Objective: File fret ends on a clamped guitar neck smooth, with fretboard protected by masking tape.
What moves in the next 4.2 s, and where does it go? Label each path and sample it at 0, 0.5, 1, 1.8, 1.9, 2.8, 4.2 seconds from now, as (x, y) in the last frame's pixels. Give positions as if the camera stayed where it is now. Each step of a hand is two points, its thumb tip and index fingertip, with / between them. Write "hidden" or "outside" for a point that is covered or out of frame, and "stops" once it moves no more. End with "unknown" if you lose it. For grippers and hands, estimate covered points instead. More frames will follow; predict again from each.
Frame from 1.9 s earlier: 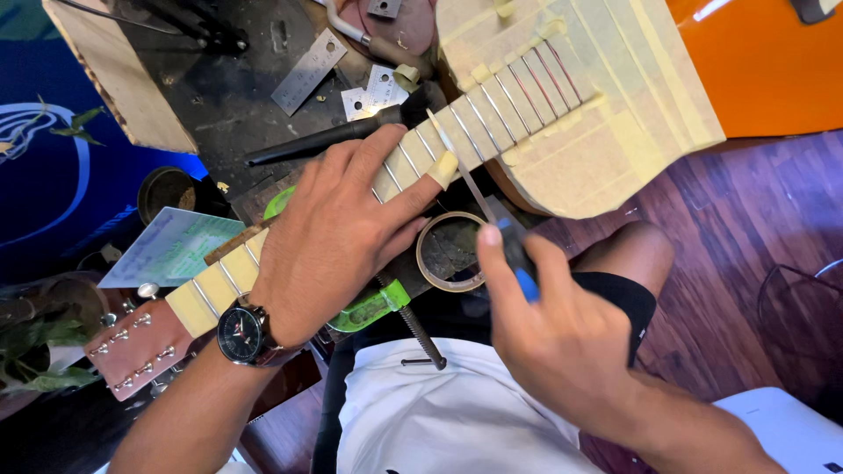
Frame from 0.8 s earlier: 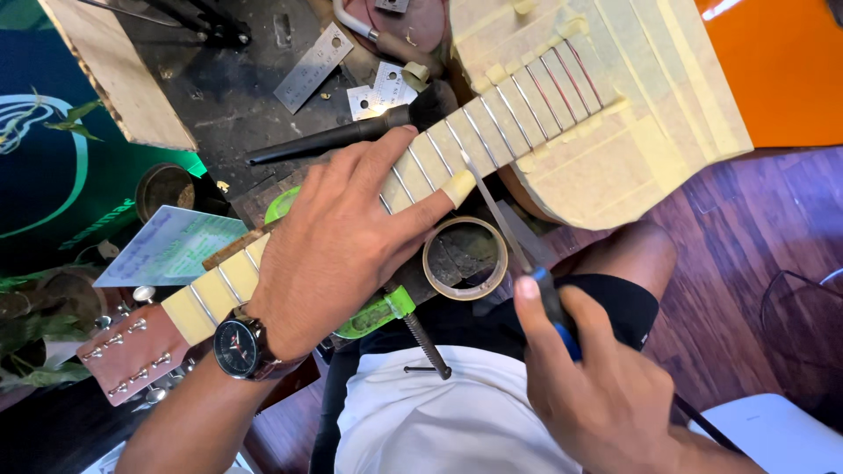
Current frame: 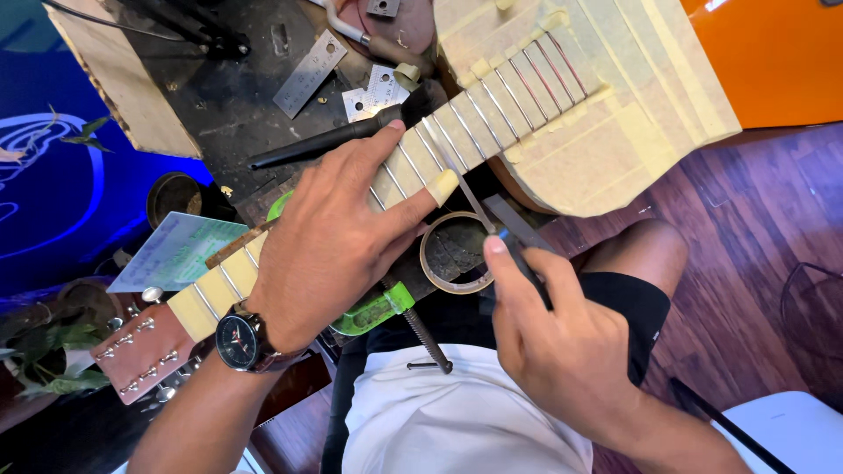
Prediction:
file with black and blue handle: (487, 224) (472, 184) (508, 250) (514, 246) (476, 185) (506, 246) (627, 238)
right hand: (521, 289)/(496, 242) (497, 247)/(486, 199) (552, 308)/(511, 277) (540, 309)/(527, 268) (505, 249)/(496, 201) (528, 300)/(525, 262) (608, 316)/(669, 267)

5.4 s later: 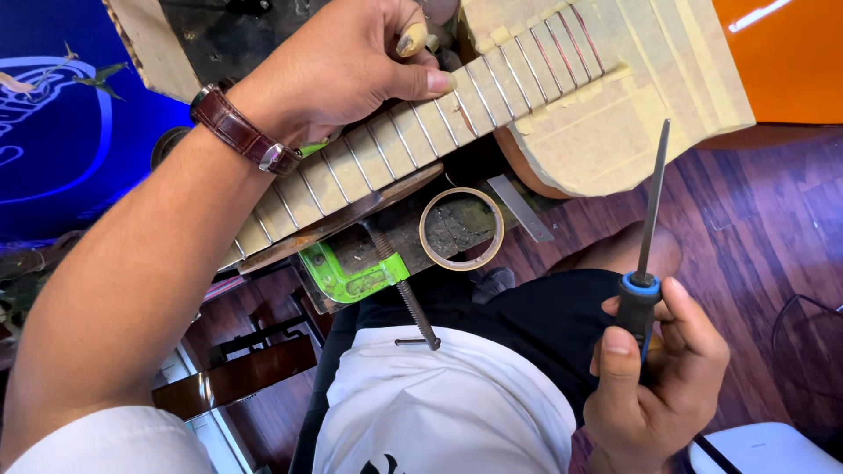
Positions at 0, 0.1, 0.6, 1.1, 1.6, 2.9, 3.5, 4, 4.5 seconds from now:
file with black and blue handle: (643, 263) (642, 266) (648, 279) (625, 260) (438, 181) (523, 237) (592, 273) (602, 278) (616, 285)
worn masking tape strip: (456, 113) (457, 113) (473, 211) (466, 220) (379, 214) (374, 209) (457, 119) (450, 116) (452, 106)
left hand: (449, 86)/(404, 65) (449, 84)/(410, 71) (418, 241)/(453, 251) (441, 230)/(422, 241) (365, 222)/(333, 231) (352, 207)/(314, 211) (436, 119)/(418, 78) (448, 105)/(417, 65) (448, 103)/(422, 57)
right hand: (620, 326)/(670, 290) (619, 331)/(669, 294) (626, 341)/(675, 306) (570, 306)/(604, 255) (480, 217)/(470, 115) (513, 247)/(526, 182) (552, 275)/(569, 229) (562, 282)/(576, 240) (571, 285)/(588, 244)

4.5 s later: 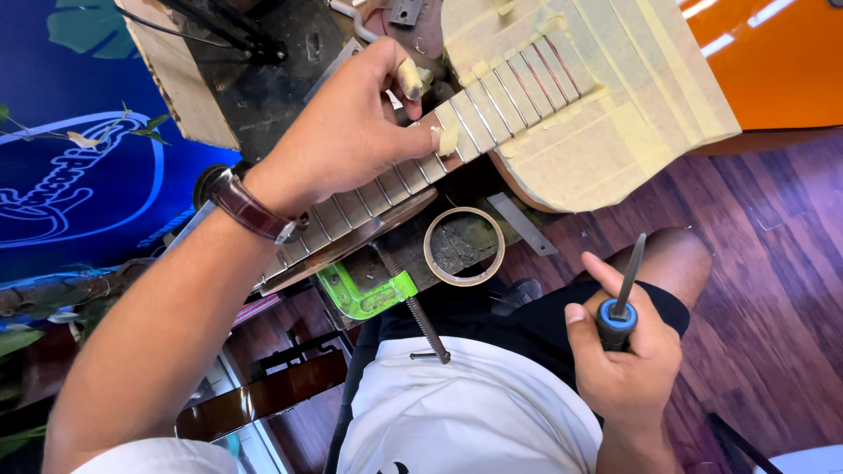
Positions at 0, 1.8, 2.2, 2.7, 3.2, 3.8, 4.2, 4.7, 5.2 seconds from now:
file with black and blue handle: (620, 300) (674, 285) (545, 221) (512, 245) (501, 214) (533, 169) (524, 158) (537, 156) (539, 158)
worn masking tape strip: (447, 138) (354, 111) stops
narrow masking tape strip: (504, 7) hidden (433, 262) (341, 276) (458, 249) (445, 176) (444, 152) (451, 152) (452, 150)
right hand: (576, 302)/(590, 261) (577, 296)/(590, 251) (490, 261)/(491, 245) (475, 246)/(478, 248) (457, 265)/(459, 255) (472, 203)/(474, 216) (465, 183)/(459, 202) (473, 181)/(472, 189) (472, 181)/(471, 191)

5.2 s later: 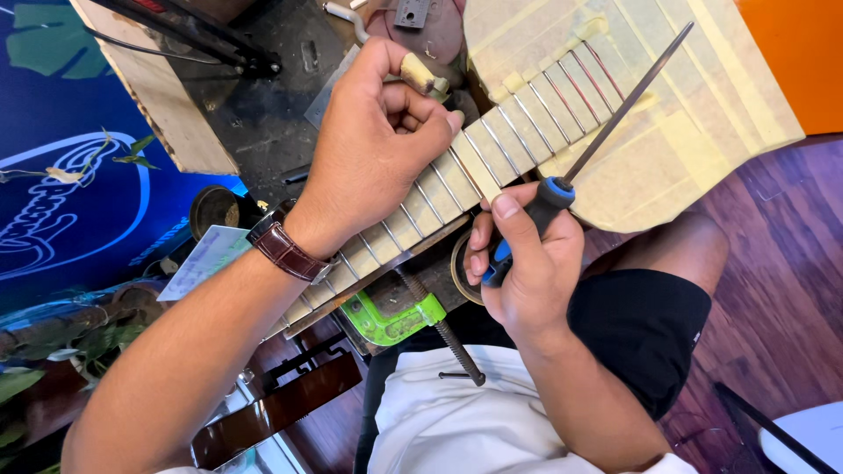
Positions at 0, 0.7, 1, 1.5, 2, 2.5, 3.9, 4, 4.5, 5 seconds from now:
file with black and blue handle: (573, 171) (571, 169) (572, 171) (575, 171) (575, 172) (577, 177) (785, 206) (773, 209) (583, 263) (656, 325)
roll of masking tape: (479, 269) (479, 269) (479, 269) (479, 269) (479, 269) (479, 269) (479, 269) (479, 269) (507, 269) (517, 296)
narrow masking tape strip: (476, 166) (475, 164) (475, 165) (477, 165) (476, 166) (475, 165) (667, 201) (671, 198) (677, 203) (677, 203)
left hand: (459, 113)/(419, 91) (461, 113)/(418, 86) (461, 114)/(417, 87) (461, 115)/(421, 87) (461, 113)/(420, 87) (462, 115)/(422, 90) (634, 152)/(673, 141) (625, 145)/(676, 131) (502, 257)/(512, 268) (518, 308)/(481, 250)
right hand: (501, 199)/(498, 208) (501, 198)/(496, 211) (501, 202)/(498, 211) (500, 202)/(500, 212) (501, 200)/(499, 212) (502, 197)/(498, 210) (686, 208)/(688, 229) (680, 214)/(680, 232) (532, 286)/(550, 301) (546, 326)/(580, 343)

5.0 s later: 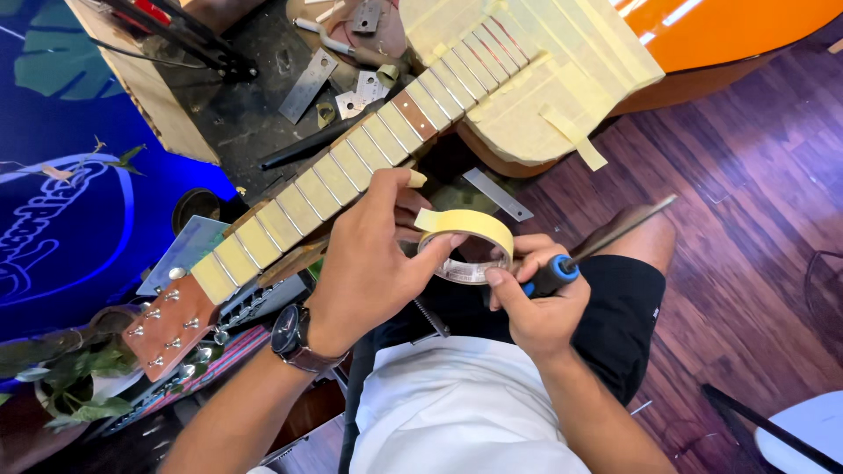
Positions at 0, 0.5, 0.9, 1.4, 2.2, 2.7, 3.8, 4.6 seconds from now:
file with black and blue handle: (582, 253) (574, 298) (562, 225) (559, 193) (569, 193) (575, 188) (563, 192) (557, 193)
roll of masking tape: (465, 245) (469, 245) (471, 235) (459, 206) (460, 208) (463, 206) (459, 204) (459, 193)
wide masking tape strip: hidden hidden (426, 170) (412, 118) (417, 117) (419, 118) (416, 113) (405, 117)
left hand: (457, 236)/(421, 185) (432, 209)/(398, 181) (410, 132)/(387, 97) (391, 75)/(367, 54) (398, 77)/(371, 53) (398, 80)/(372, 56) (406, 143)/(400, 108) (459, 225)/(420, 198)
right hand: (492, 268)/(522, 280) (477, 290)/(509, 298) (484, 261)/(517, 264) (484, 237)/(517, 236) (495, 237)/(524, 232) (500, 230)/(529, 227) (495, 240)/(518, 235) (494, 236)/(516, 233)

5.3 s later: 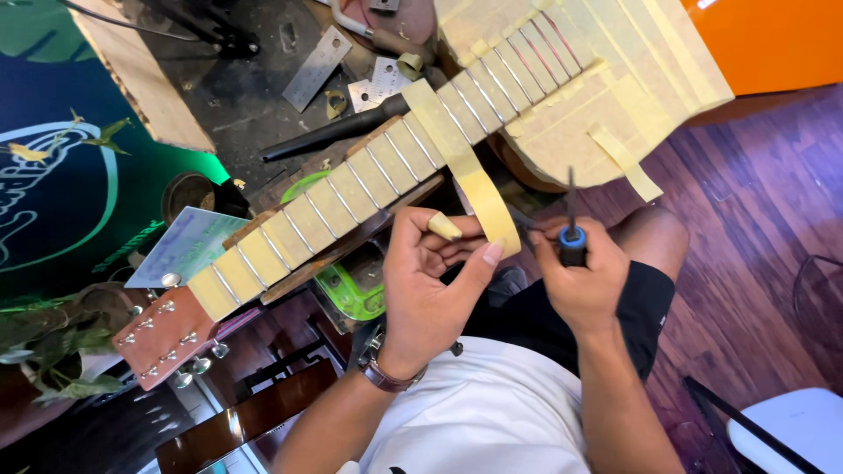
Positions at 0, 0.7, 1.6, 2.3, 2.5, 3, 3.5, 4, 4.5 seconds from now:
file with black and blue handle: (572, 229) (526, 135) outside outside outside (597, 44) (514, 74) (503, 85) (501, 88)
roll of masking tape: (489, 221) (502, 215) (460, 234) stops
snap-off utility blade: (522, 219) (497, 158) (446, 102) (343, 50) (414, 119) (495, 101) (474, 116) (468, 124) (466, 124)
left hand: (496, 248)/(455, 236) (515, 244)/(476, 244) (500, 275)/(484, 284) (436, 256)/(419, 264) (418, 228)/(404, 241) (428, 173)/(409, 175) (443, 166)/(422, 176) stops
right hand: (539, 231)/(551, 233) (570, 141)/(542, 131) (483, 102)/(489, 99) (378, 49)/(388, 39) (452, 107)/(460, 104) (541, 120)/(538, 101) (504, 137)/(499, 107) (499, 143)/(492, 115) (496, 146)/(489, 118)

